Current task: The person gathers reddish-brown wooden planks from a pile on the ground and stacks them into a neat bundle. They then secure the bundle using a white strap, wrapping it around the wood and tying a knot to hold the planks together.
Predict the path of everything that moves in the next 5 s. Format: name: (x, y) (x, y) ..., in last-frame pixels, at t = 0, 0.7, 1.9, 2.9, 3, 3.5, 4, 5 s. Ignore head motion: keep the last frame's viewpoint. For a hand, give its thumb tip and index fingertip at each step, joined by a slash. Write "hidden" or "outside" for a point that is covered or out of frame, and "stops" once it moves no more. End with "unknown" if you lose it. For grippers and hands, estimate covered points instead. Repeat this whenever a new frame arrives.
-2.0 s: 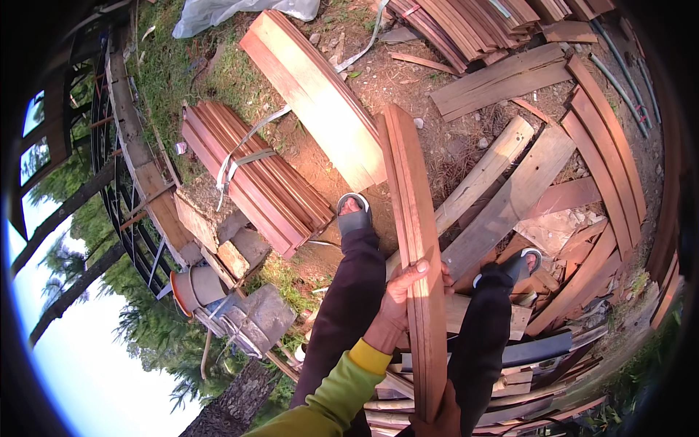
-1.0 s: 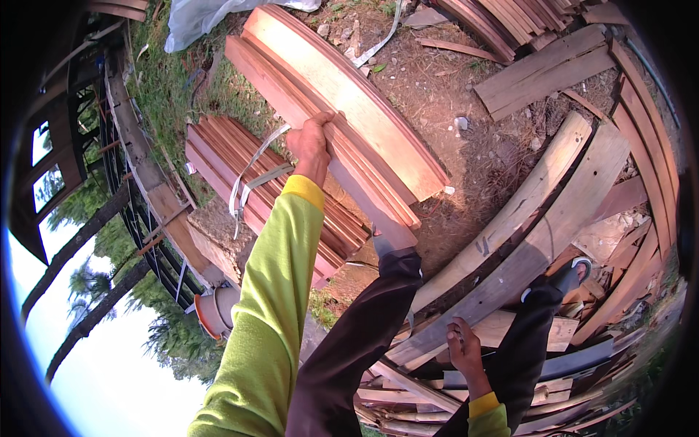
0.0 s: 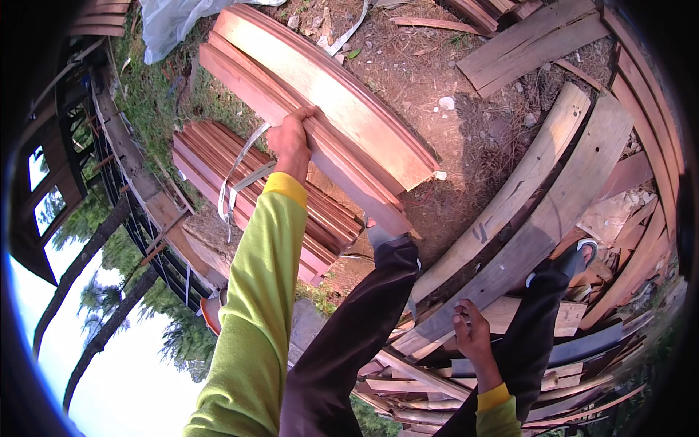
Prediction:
bunch of reddish-brown planks: (306, 126) (305, 122) (306, 122) (308, 118) (297, 114) stops
reddish-brown wooden plank: hidden hidden hidden hidden hidden (659, 137) (656, 133) (636, 166)
left hand: (310, 109)/(302, 122) (312, 104)/(300, 120) (305, 91)/(292, 109) (317, 105)/(279, 137) (317, 128)/(273, 153) (489, 265)/(475, 249) (580, 280)/(575, 275) (643, 257)/(629, 234)
right hand: (454, 318)/(461, 301) (455, 318)/(462, 301) (456, 317)/(463, 302) (459, 318)/(468, 301) (463, 316)/(474, 297) (621, 234)/(632, 220) (659, 180)/(669, 161) (631, 280)/(637, 263)

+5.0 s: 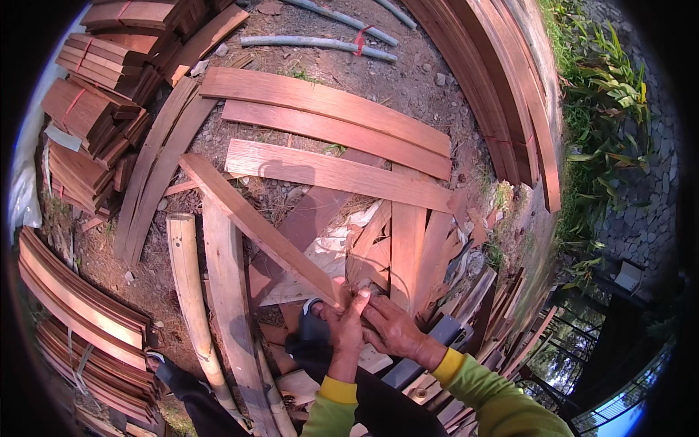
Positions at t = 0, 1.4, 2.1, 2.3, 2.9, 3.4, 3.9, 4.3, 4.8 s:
reddish-brown wooden plank: (268, 235) (283, 275) (269, 274) (270, 288) (258, 346) (169, 419) (131, 416) (111, 418) (102, 421)
reddish-brown wooden plank: (341, 174) (285, 267) (271, 266) (273, 279) (268, 334) (172, 407) (140, 403) (124, 402) (121, 405)
reddish-brown wooden plank: (330, 102) (343, 105) (325, 111) (322, 137) (279, 335) (166, 414) (113, 416) (67, 329) (64, 292)
reddish-brown wooden plank: (336, 131) (336, 131) (316, 128) (316, 147) (274, 332) (175, 401) (132, 407) (108, 410) (100, 414)
left hand: (365, 294)/(343, 277) (323, 321)/(329, 293) (327, 319)/(327, 290) (318, 318)/(325, 296) (303, 381)/(336, 348) outside/(243, 416) outside/(175, 417) outside/(140, 406) outside/(138, 412)
right hand: (360, 326)/(357, 306) (409, 156)/(413, 118) (414, 179)/(415, 138) (406, 217)/(415, 178) (359, 436)/(368, 395) outside outside (145, 379)/(128, 348) (113, 328)/(104, 302)

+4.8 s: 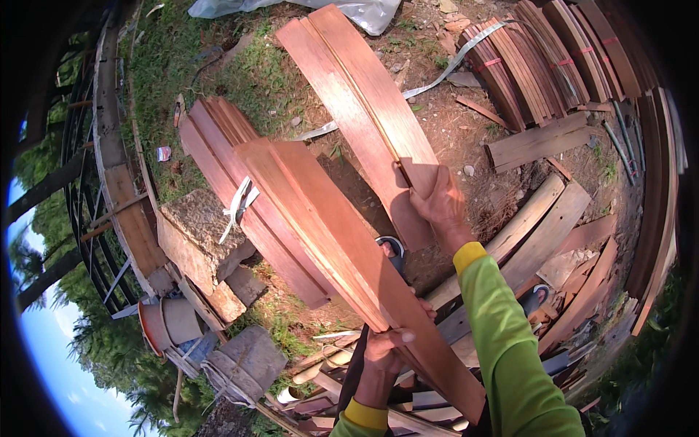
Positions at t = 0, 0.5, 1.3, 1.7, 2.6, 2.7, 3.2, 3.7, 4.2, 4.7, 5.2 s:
reddish-brown wooden plank: (333, 273) (309, 253) (313, 250) (310, 244) (319, 257) (318, 259) (328, 255) (337, 249) (335, 214) (343, 237) (348, 229)
reddish-brown wooden plank: (344, 269) (320, 253) (324, 253) (321, 248) (331, 254) (331, 254) (345, 254) (350, 247) (357, 219) (372, 94) (375, 95)
reddish-brown wooden plank: (388, 109) (384, 117) (382, 115) (394, 126) (386, 112) stops
reddish-brown wooden plank: (360, 262) (343, 249) (342, 248) (340, 244) (383, 177) (380, 143) (385, 117) (386, 122) (386, 122) hidden hidden
left hand: (407, 337)/(410, 290) (392, 333)/(391, 282) (381, 325)/(387, 279) (384, 321)/(386, 275) (393, 304)/(379, 275) (394, 306)/(381, 277) (410, 310)/(397, 281) (406, 297)/(393, 276) (387, 281)/(386, 267) (393, 278)/(373, 276) (403, 276)/(383, 277)
right hand: (413, 191)/(439, 166) (408, 187)/(434, 161) (403, 176)/(418, 151) (365, 160)/(361, 132) (435, 241)/(441, 232) (423, 202)/(435, 191) (404, 138)/(417, 134) (417, 202)/(423, 188) (399, 343)/(422, 298) (398, 175)/(430, 145) (391, 155)/(422, 127)

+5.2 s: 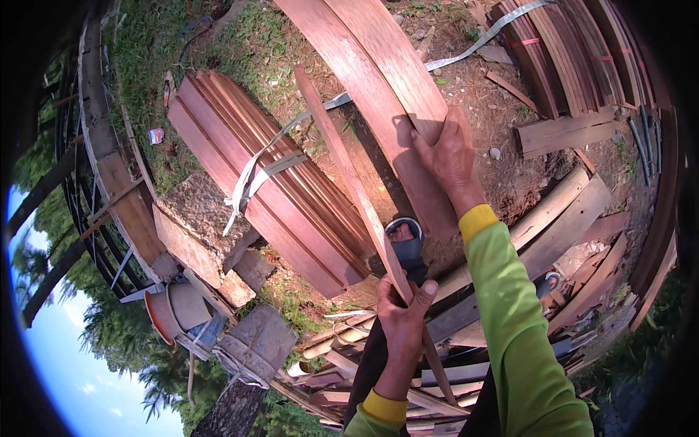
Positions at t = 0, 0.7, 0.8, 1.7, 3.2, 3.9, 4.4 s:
reddish-brown wooden plank: (377, 235) (366, 173) (364, 146) (370, 134) (368, 102) stops
reddish-brown wooden plank: (399, 66) (408, 79) stops
left hand: (433, 281)/(408, 276) (406, 191)/(354, 192) (404, 154)/(347, 158) (391, 112)/(345, 110) (397, 328)/(381, 310) (411, 398)/(405, 371) (486, 401)/(479, 388)
right hand: (415, 135)/(453, 106) (436, 309)/(443, 299) (437, 286)/(444, 279) (442, 236)/(435, 235) (525, 351)/(531, 339) (524, 379)/(521, 372) (530, 380)/(526, 372)

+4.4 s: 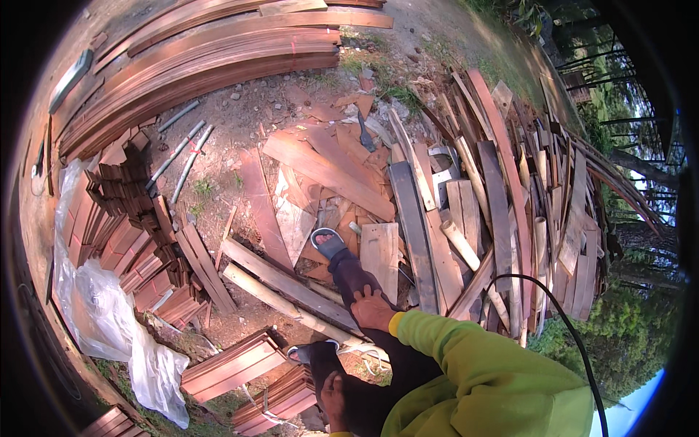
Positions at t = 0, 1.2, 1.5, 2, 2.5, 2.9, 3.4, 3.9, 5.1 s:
white strap: (213, 347) (213, 347) (213, 347) (213, 347) (213, 347) (215, 353) (223, 354) (206, 375) (224, 381)
left hand: (337, 377)/(336, 373) (330, 418)/(329, 410) (354, 407)/(356, 401) (315, 409)/(319, 404) (271, 413)/(266, 420) (281, 412)/(276, 409) (287, 415)/(291, 415) (252, 419)/(253, 417) (230, 409)/(238, 406)
right hand: (359, 314)/(359, 309) (303, 335)/(296, 318) (242, 375)/(239, 367) (198, 335)/(194, 331) (152, 292)/(145, 296) (167, 298)/(166, 299) (178, 296)/(180, 290) (148, 332)/(154, 332) (240, 396)/(240, 396)

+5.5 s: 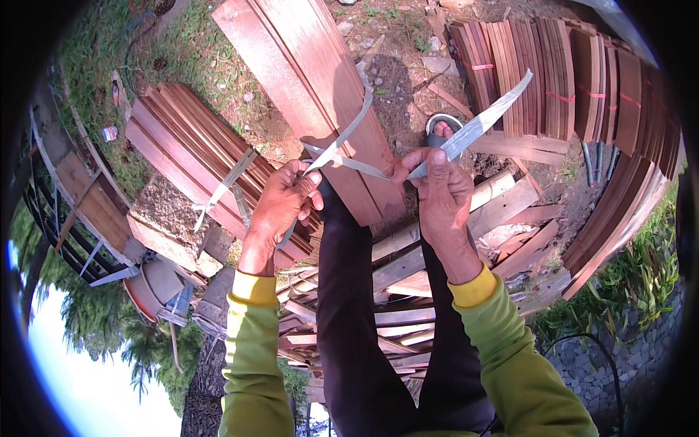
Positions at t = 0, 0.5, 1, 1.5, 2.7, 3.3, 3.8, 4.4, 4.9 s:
white strap: (349, 129) (356, 121) (330, 100) (329, 107) (345, 127) (354, 126) (334, 124) (331, 121) (331, 118)
left hand: (319, 172)/(319, 180) (325, 170)/(324, 169) (301, 148)/(299, 146) (302, 151)/(302, 150) (295, 130)/(298, 123) (313, 118)/(317, 120) (279, 121)/(287, 120) unknown
right hand: (439, 152)/(404, 159) (496, 103)/(492, 110) (432, 102)/(425, 101) (431, 105)/(430, 110) (396, 92)/(396, 91) (404, 104)/(399, 99) (383, 97)/(378, 90) (388, 98)/(382, 92) (369, 81)/(360, 69)

